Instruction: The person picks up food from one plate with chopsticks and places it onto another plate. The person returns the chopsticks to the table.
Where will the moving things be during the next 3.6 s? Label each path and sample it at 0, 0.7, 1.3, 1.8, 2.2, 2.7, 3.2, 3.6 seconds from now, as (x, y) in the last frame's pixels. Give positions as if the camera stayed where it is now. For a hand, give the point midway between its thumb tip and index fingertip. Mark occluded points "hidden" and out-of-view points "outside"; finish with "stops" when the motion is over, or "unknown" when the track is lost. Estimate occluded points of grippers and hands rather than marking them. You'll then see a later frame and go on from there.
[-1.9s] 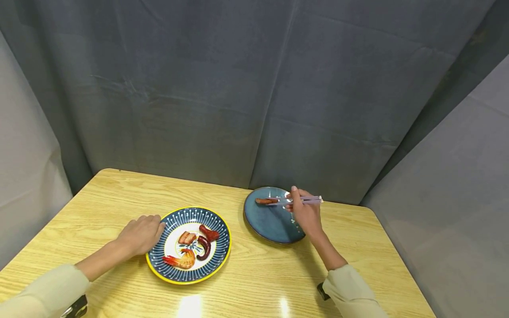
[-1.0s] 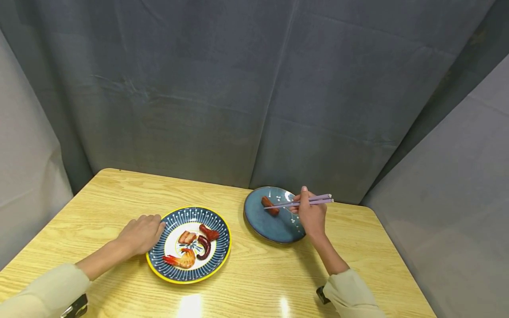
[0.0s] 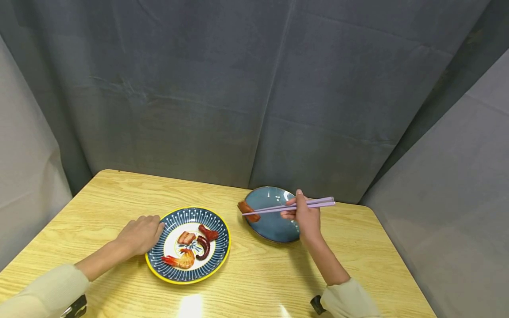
brown rectangular piece of meat: (249, 211) (230, 216) (216, 221) (206, 222) (199, 225) (188, 228) (181, 228) hidden
pair of lavender chopsticks: (289, 208) (272, 209) (257, 212) (246, 213) (239, 215) (230, 216) (222, 215) hidden
right hand: (299, 197) (282, 198) (267, 200) (259, 200) (252, 202) (243, 203) (234, 202) unknown

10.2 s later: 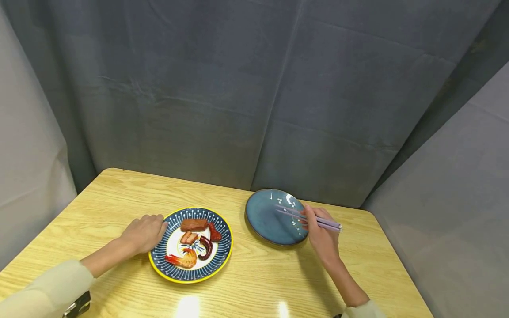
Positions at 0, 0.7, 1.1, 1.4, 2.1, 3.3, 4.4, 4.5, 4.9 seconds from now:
pair of lavender chopsticks: (307, 218) (322, 223) (327, 227) (331, 230) (331, 237) (329, 251) stops
right hand: (310, 208) (324, 216) (328, 222) (330, 224) (329, 233) (332, 250) stops

